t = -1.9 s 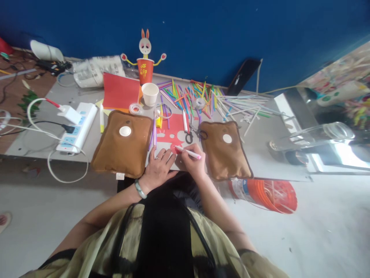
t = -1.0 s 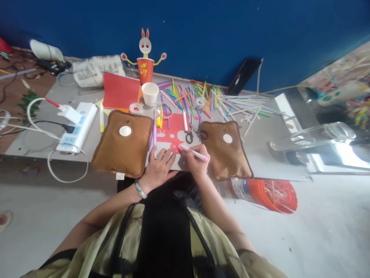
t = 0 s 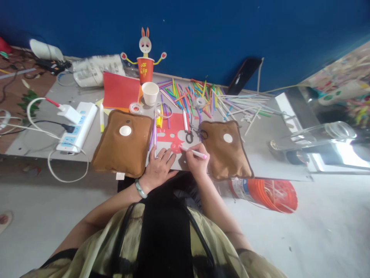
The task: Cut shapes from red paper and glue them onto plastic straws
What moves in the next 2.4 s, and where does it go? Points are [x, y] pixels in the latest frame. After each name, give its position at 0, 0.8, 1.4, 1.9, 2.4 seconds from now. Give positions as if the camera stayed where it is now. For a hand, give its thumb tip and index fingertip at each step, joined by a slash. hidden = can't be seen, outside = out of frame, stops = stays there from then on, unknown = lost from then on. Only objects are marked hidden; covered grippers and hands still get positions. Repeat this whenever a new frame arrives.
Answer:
pink and white marker pen: [194, 152] [196, 153] [196, 153] [196, 154] [203, 154]
right hand: [189, 149]/[191, 153] [191, 150]/[192, 154] [191, 150]/[192, 153] [191, 150]/[192, 154] [198, 150]/[198, 151]

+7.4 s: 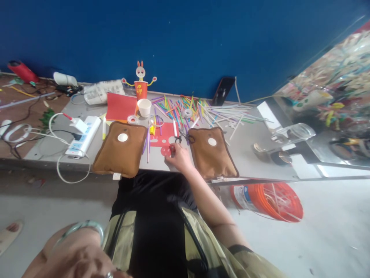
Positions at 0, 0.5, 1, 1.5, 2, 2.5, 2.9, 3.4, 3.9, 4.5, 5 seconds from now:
right hand: [168, 155]/[169, 146] [167, 155]/[169, 148] [167, 155]/[169, 149] [168, 155]/[168, 150] [167, 155]/[167, 150] [170, 150]/[172, 143] [181, 139]/[189, 136] [187, 136]/[189, 133] [206, 130]/[203, 129] [205, 128]/[202, 128] [203, 135]/[201, 132]

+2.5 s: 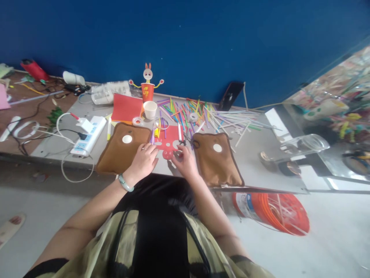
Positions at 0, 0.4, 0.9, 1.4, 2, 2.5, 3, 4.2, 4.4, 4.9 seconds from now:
small red paper cutout: [168, 154] [168, 154] [168, 154] [168, 154] hidden hidden [252, 115] [175, 120] [175, 120] [183, 119]
left hand: [157, 156]/[160, 152] [161, 157]/[162, 150] [159, 137]/[160, 138] [172, 133]/[174, 128] [179, 126]/[181, 123] [200, 113]/[200, 105] [176, 169]/[181, 157] [178, 124]/[179, 120] [175, 122]/[176, 121] [180, 120]/[181, 121]
right hand: [174, 154]/[177, 147] [186, 143]/[194, 140] [192, 140]/[194, 137] [212, 135]/[209, 134] [211, 133]/[208, 133] [208, 140]/[207, 137] [251, 117]/[254, 116] [181, 122]/[177, 122] [180, 123]/[175, 123] [194, 121]/[190, 115]

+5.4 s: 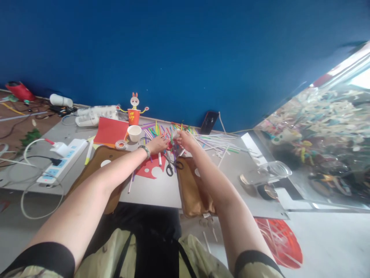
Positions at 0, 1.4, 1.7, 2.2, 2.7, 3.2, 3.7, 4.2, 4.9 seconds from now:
red paper sheet with cut holes: [150, 167] [150, 167] [150, 167] [150, 167] [150, 167] [148, 162] [149, 163] [149, 175] [147, 193]
left hand: [165, 145]/[166, 147] [151, 145]/[154, 145] [141, 155]/[146, 152] [142, 161]/[142, 161] [138, 158]/[141, 155] [137, 168]/[138, 166] [132, 165]/[134, 165] [138, 173]/[145, 179] [139, 191]/[140, 191]

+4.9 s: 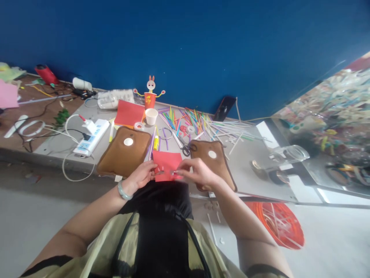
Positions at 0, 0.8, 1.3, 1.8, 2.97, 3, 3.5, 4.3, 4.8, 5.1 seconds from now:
red paper sheet with cut holes: [168, 166] [168, 153] [168, 145] [169, 148] [171, 144] [171, 144] [167, 146] [179, 151] [180, 155] [181, 152]
black-handled scissors: [186, 148] [188, 145] [199, 145] [202, 157] [170, 177] [170, 177] [182, 172] [179, 137] [180, 148] [196, 136]
right hand: [179, 170]/[178, 169] [190, 149]/[195, 144] [200, 149]/[204, 148] [197, 163]/[199, 165] [170, 188]/[170, 193] [170, 188]/[170, 193] [178, 182]/[180, 184] [175, 143]/[185, 141] [184, 154]/[190, 152] [192, 141]/[200, 142]

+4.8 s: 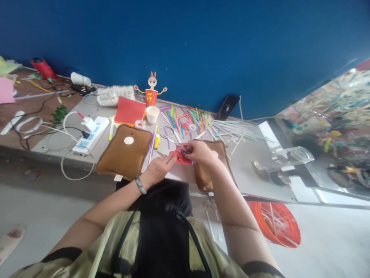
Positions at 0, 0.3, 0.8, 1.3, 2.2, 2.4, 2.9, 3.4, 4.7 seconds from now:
red paper sheet with cut holes: [182, 154] [183, 152] [160, 151] [167, 137] [177, 135] [179, 136] [181, 138] [179, 141] [180, 141]
black-handled scissors: [182, 148] [199, 136] [181, 128] [185, 162] [174, 167] [175, 168] [175, 168] stops
left hand: [168, 164]/[176, 157] [167, 163]/[175, 156] [149, 154]/[147, 159] [156, 142]/[156, 146] [167, 143]/[166, 144] [168, 145]/[166, 145] [169, 147]/[168, 144] [171, 149]/[169, 146] [171, 150]/[170, 148]
right hand: [186, 154]/[192, 152] [194, 141]/[203, 142] [177, 134]/[184, 132] [177, 170]/[181, 171] [170, 177]/[170, 182] [171, 176]/[170, 180] [172, 177]/[171, 181] [173, 177]/[172, 182] [174, 182]/[172, 184]

